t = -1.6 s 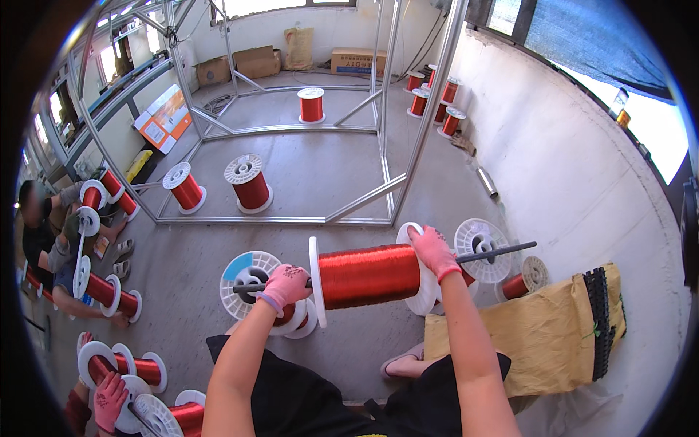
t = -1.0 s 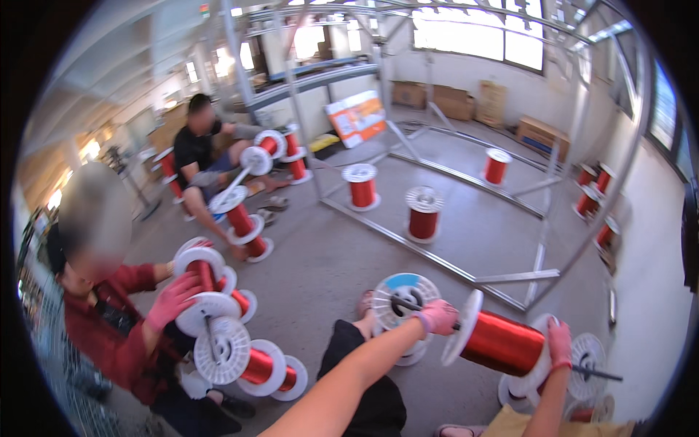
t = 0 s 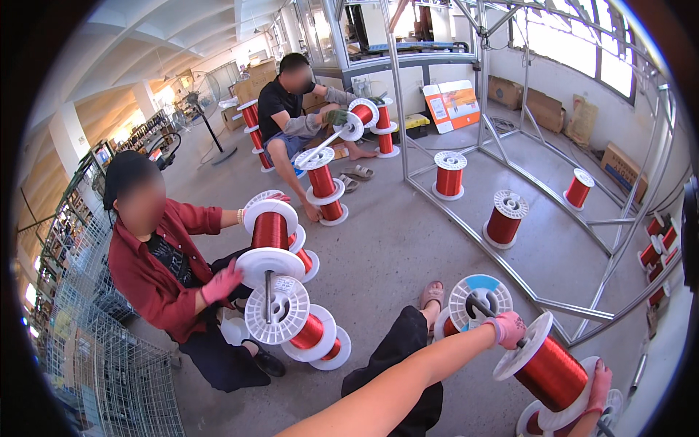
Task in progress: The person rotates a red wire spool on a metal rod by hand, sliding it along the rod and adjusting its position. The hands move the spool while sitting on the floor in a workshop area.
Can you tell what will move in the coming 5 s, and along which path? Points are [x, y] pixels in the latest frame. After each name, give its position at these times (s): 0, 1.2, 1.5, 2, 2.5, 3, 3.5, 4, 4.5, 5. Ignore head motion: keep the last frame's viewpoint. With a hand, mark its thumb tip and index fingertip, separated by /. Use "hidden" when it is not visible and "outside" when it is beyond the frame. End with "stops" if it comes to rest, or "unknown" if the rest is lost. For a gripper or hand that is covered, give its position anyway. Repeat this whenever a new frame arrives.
large red wire spool with white flanges: [549, 373] [549, 373] [548, 372] [550, 372] [551, 370] [549, 370] [523, 361] [523, 357] [551, 370] [548, 367]
left hand: [512, 346]/[510, 337] [511, 345]/[510, 337] [511, 345]/[509, 337] [511, 344]/[509, 336] [512, 344]/[510, 336] [511, 342]/[511, 334] [488, 343]/[487, 334] [498, 335]/[497, 328] stops
right hand: [601, 359]/[602, 365] [602, 359]/[600, 365] [602, 359]/[600, 365] [602, 359]/[599, 364] [603, 358]/[599, 364] [600, 361]/[597, 364] [503, 431]/[505, 432] [504, 433]/[505, 434] [622, 367]/[611, 373] [577, 390]/[583, 388]

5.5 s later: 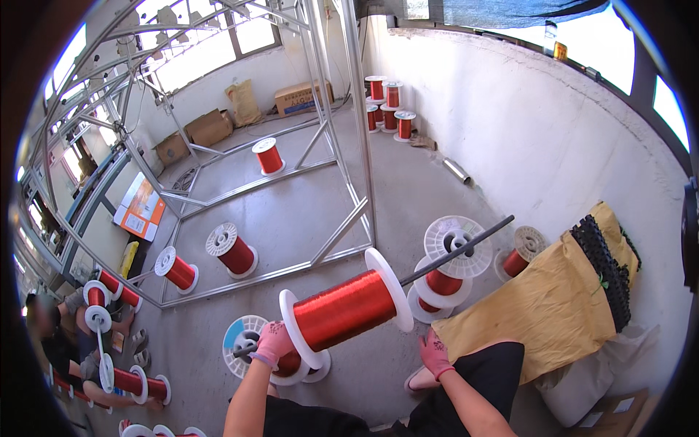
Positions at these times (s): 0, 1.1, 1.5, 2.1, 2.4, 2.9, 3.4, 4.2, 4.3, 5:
right hand: [421, 337]/[429, 330] [363, 254]/[375, 255] [414, 339]/[423, 328] [413, 347]/[417, 339] [437, 307]/[443, 294] [375, 267]/[380, 264] [418, 348]/[431, 335] [418, 232]/[417, 226] [378, 225]/[387, 224] [420, 340]/[427, 332]

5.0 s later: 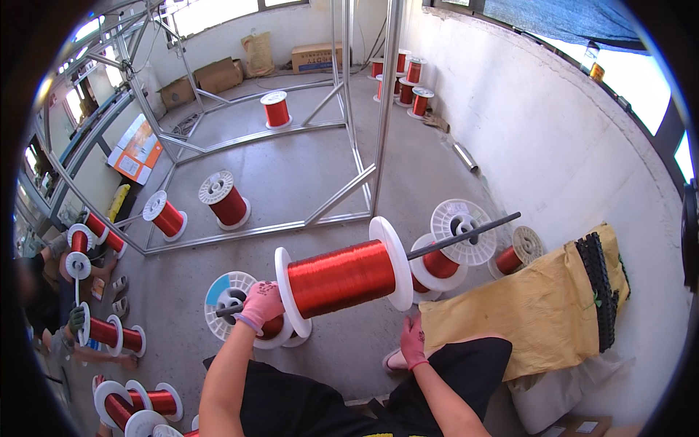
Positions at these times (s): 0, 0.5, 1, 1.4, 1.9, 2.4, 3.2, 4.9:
right hand: [408, 320]/[416, 312] [408, 318]/[414, 311] [390, 189]/[402, 195] [392, 248]/[401, 233] [409, 321]/[419, 310] [436, 272]/[438, 263] [397, 299]/[411, 280] [375, 221]/[385, 225]

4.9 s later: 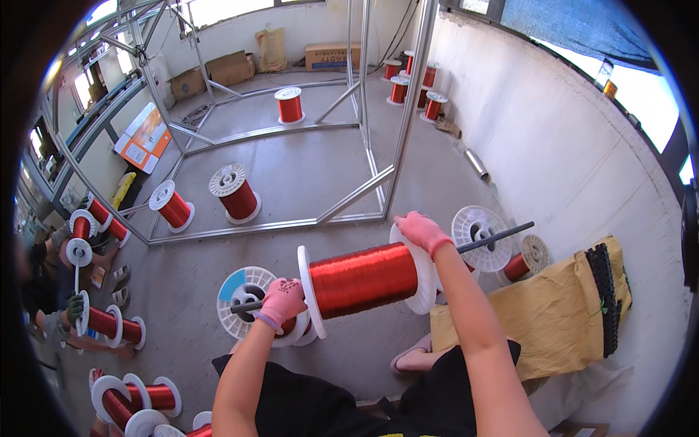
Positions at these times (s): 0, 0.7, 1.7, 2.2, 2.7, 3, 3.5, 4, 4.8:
right hand: [396, 222]/[404, 226] [416, 332]/[423, 325] [392, 225]/[399, 223] [418, 328]/[430, 316] [426, 332]/[435, 321] [458, 230]/[458, 223] [395, 220]/[402, 220] [421, 328]/[431, 318] [456, 241]/[454, 245]

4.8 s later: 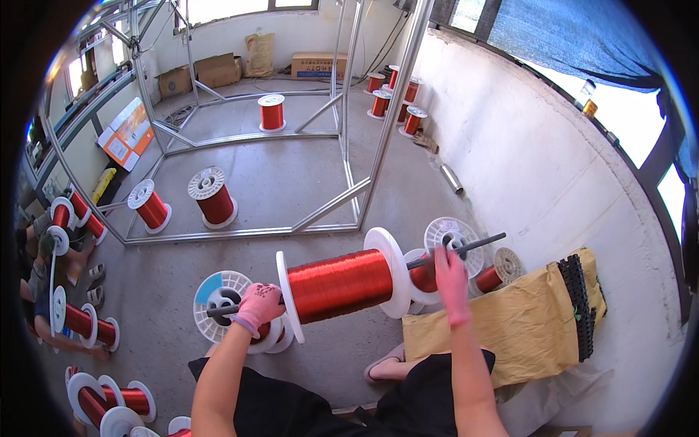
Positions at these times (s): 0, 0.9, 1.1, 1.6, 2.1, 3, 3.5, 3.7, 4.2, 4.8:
large red wire spool with white flanges: [340, 285] [341, 287] [337, 287] [339, 285] [353, 282] [360, 277] [363, 275] [361, 276] [365, 278] [337, 286]
left hand: [283, 304]/[276, 301] [283, 303]/[274, 297] [283, 305]/[275, 300] [281, 305]/[273, 301] [281, 301]/[278, 302] [295, 301]/[288, 298] [296, 300]/[289, 298] [295, 302]/[289, 299] [298, 300]/[291, 297] [285, 305]/[279, 300]
right hand: [439, 253]/[436, 257] [396, 331]/[404, 319] [398, 336]/[404, 328] [426, 317]/[425, 312] [370, 234]/[381, 233] [418, 327]/[418, 316] [432, 306]/[434, 302] [460, 251]/[455, 247] [405, 215]/[399, 234] [401, 351]/[411, 342]

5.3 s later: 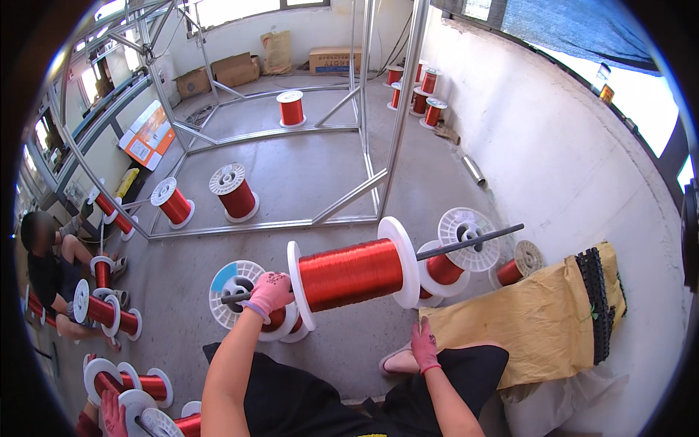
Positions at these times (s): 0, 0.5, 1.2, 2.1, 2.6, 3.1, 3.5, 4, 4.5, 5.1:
right hand: [416, 332]/[418, 322] [420, 199]/[422, 201] [411, 329]/[422, 319] [429, 206]/[430, 200] [400, 280]/[406, 265] [404, 328]/[411, 321] [412, 330]/[414, 327] [415, 199]/[421, 201] [413, 334]/[425, 318] [394, 344]/[409, 326]

